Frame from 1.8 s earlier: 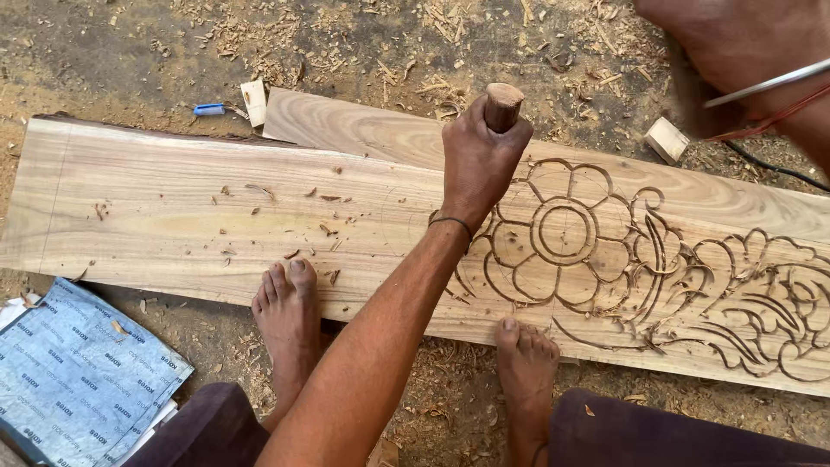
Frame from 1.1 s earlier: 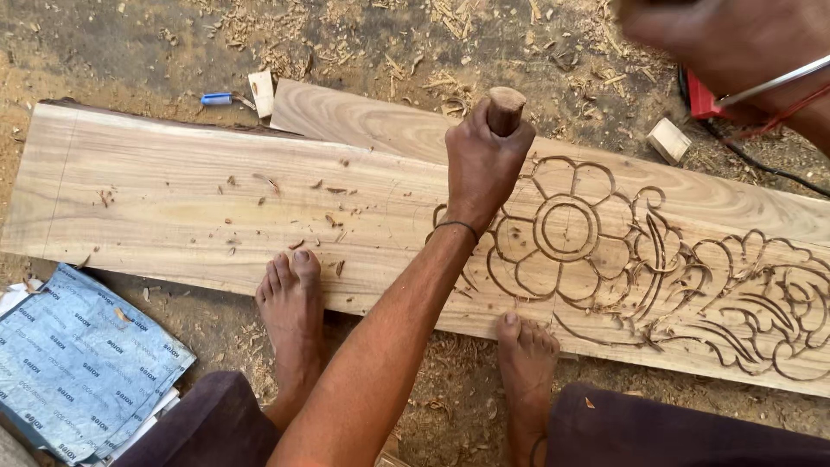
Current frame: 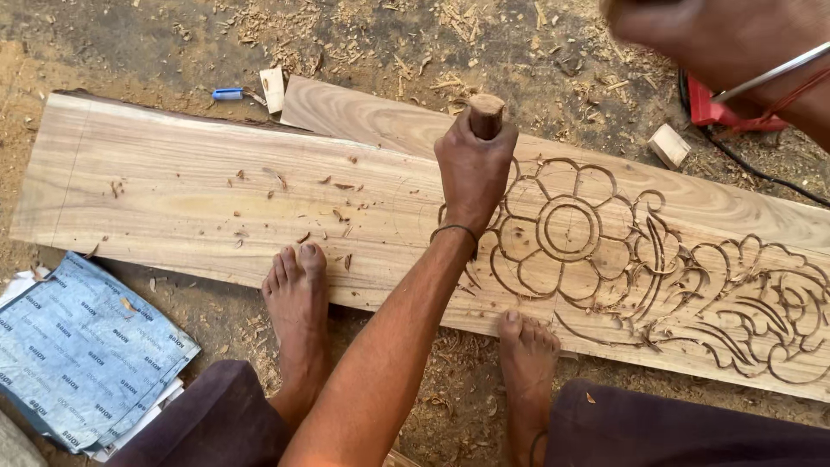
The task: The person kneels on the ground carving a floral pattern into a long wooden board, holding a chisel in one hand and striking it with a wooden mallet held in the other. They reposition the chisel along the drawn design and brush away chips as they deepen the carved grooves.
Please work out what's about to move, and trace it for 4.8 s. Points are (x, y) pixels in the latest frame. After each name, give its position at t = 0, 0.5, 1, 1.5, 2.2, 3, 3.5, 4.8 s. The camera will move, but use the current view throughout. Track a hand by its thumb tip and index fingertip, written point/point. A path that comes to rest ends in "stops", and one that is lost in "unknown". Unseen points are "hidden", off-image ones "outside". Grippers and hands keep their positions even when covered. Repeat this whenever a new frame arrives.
wooden-handled chisel: (485, 127) (487, 132) (491, 146) (485, 147) (459, 155) (442, 206) (442, 206) (461, 200)
dark wooden mallet: (642, 16) (538, 60) (530, 62) (687, 80) (595, 18) (520, 112) (479, 59) (515, 79)
left hand: (509, 125)/(499, 135) (510, 127)/(502, 132) (511, 136)/(502, 139) (505, 138)/(497, 143) (481, 143)/(479, 156) (444, 144)/(441, 159) (439, 148)/(439, 167) (483, 154)/(476, 165)
right hand: (586, 85)/(623, 22) (571, 117)/(544, 33) (582, 109)/(539, 13) (570, 114)/(573, 23) (547, 118)/(490, 40) (522, 118)/(464, 37) (489, 99)/(442, 10) (545, 138)/(521, 42)

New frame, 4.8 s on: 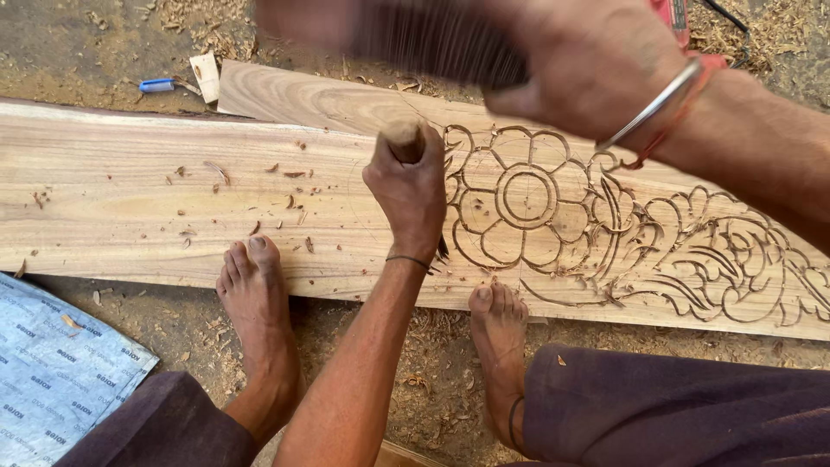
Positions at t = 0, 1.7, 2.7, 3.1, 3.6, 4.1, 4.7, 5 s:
wooden-handled chisel: (415, 175) (398, 201) (394, 193) (384, 187) (265, 125) (87, 85) outside outside
dark wooden mallet: (447, 39) (460, 95) (398, 23) (463, 66) (560, 205) (537, 169) (566, 190) hidden
left hand: (431, 125)/(426, 138) (384, 128)/(386, 145) (375, 126)/(377, 146) (354, 121)/(359, 142) (197, 27)/(210, 62) outside outside (201, 309)/(163, 268)
right hand: (486, 98)/outside (462, 99)/(391, 38) (423, 102)/outside (498, 131)/(480, 30) (550, 251)/(578, 206) (501, 266)/(521, 235) (454, 272)/(471, 245) (439, 272)/(457, 249)

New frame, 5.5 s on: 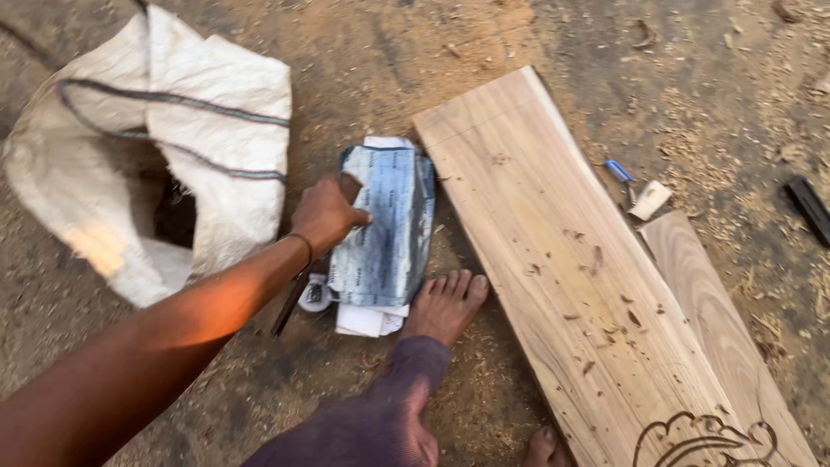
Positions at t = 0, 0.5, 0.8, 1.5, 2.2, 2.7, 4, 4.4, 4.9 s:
wooden-handled chisel: (315, 253) (314, 264) (212, 218) (42, 229) (48, 227) (171, 172) (396, 164) (502, 181) (648, 205)
stack of blue carbon paper and white sheets: (380, 233) (391, 226) (298, 161) (142, 168) (140, 182) (126, 174) hidden hidden hidden
left hand: (371, 224)/(343, 206) (360, 230)/(347, 227) (402, 261)/(407, 220) (476, 315)/(503, 284) (468, 325)/(486, 277) (469, 332)/(488, 274) (433, 175)/(416, 119) (507, 164)/(490, 128) (665, 240)/(643, 238)
right hand: (677, 400)/(705, 396) (633, 296)/(632, 277) (640, 288)/(643, 272) (647, 302)/(653, 289) (628, 318)/(630, 306) (626, 322)/(630, 308) outside outside outside

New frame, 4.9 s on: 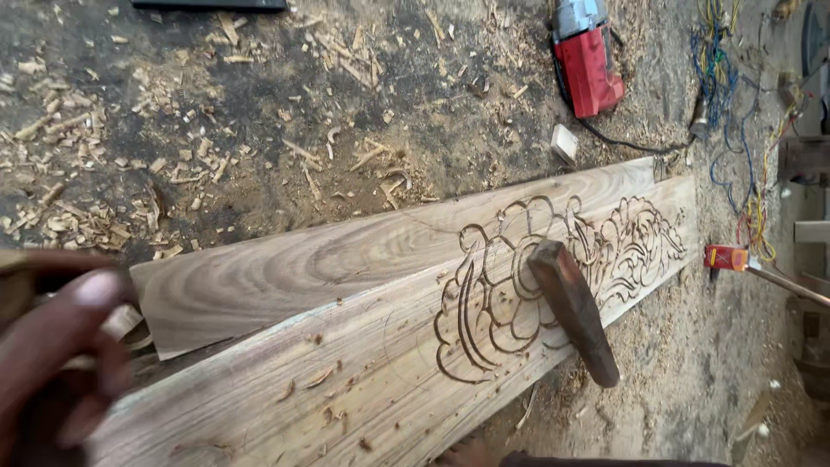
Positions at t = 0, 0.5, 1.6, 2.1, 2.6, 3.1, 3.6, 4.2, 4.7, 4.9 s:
wooden-handled chisel: (45, 279) (231, 391) hidden (554, 442) (222, 377) outside outside outside outside outside
dark wooden mallet: (573, 311) (573, 311) (542, 308) (529, 315) (542, 349) (535, 339) stops
left hand: (146, 276)/(139, 274) (298, 303)/(280, 306) unknown
right hand: (425, 438)/(424, 416) (399, 455)/(411, 439) (510, 291)/(529, 278) (503, 313)/(535, 287) (519, 321)/(548, 292) (336, 320)/(370, 245) (375, 284)/(383, 246) (436, 416)/(427, 400) (528, 344)/(543, 316) (508, 337)/(525, 316)

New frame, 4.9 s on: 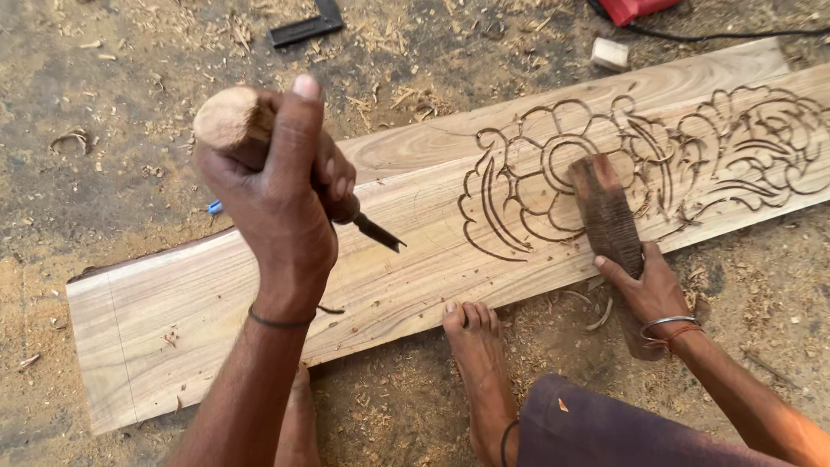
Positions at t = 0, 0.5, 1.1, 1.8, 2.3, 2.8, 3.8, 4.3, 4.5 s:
wooden-handled chisel: (318, 188) (477, 98) (556, 161) (530, 276) (523, 274) (514, 269) (508, 268) (521, 265) (515, 263)
dark wooden mallet: (616, 253) (599, 267) (599, 266) (600, 264) (603, 262) (701, 402) (652, 385) (713, 414) (610, 355)
left hand: (298, 94)/(307, 124) (528, 86)/(500, 97) (566, 196)/(574, 167) (555, 325)/(598, 299) (553, 334)/(555, 304) (557, 325)/(550, 304) (564, 329)/(535, 304) (575, 313)/(555, 293) (575, 319)/(559, 295)
right hand: (599, 264)/(630, 250) (579, 279)/(610, 267) (577, 278)/(609, 269) (578, 281)/(610, 269) (583, 283)/(613, 267) (673, 356)/(665, 349) (484, 355)/(500, 329) (602, 398)/(601, 372) (585, 392)/(595, 374)

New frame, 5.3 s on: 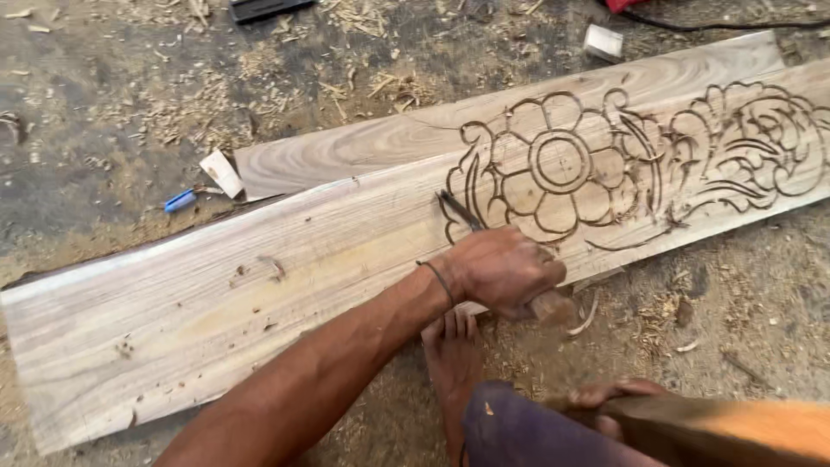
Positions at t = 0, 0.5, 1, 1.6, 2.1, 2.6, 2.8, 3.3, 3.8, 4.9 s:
wooden-handled chisel: (501, 254) (504, 238) (520, 214) (522, 210) (521, 193) (517, 195) (517, 195) (514, 178) (514, 177) (559, 160)
dark wooden mallet: (707, 432) (604, 314) (700, 355) (642, 294) (704, 341) (629, 271) (696, 323) (634, 250) (639, 250) (680, 238)
left hand: (554, 301)/(534, 283) (556, 286)/(540, 259) (567, 236)/(562, 227) (568, 224)/(564, 218) (565, 195)/(562, 188) (570, 200)/(564, 188) (568, 197)/(566, 185) (573, 168)/(563, 168) (571, 167)/(565, 164) (575, 178)/(568, 181)
right hand: (577, 396)/(575, 369) (578, 373)/(583, 359) (644, 360)/(641, 337) (602, 334)/(598, 334) (683, 310)/(657, 296) (613, 301)/(603, 307) (699, 303)/(672, 282) (620, 272)/(612, 282) (615, 273)/(606, 281) (639, 222)/(697, 175)

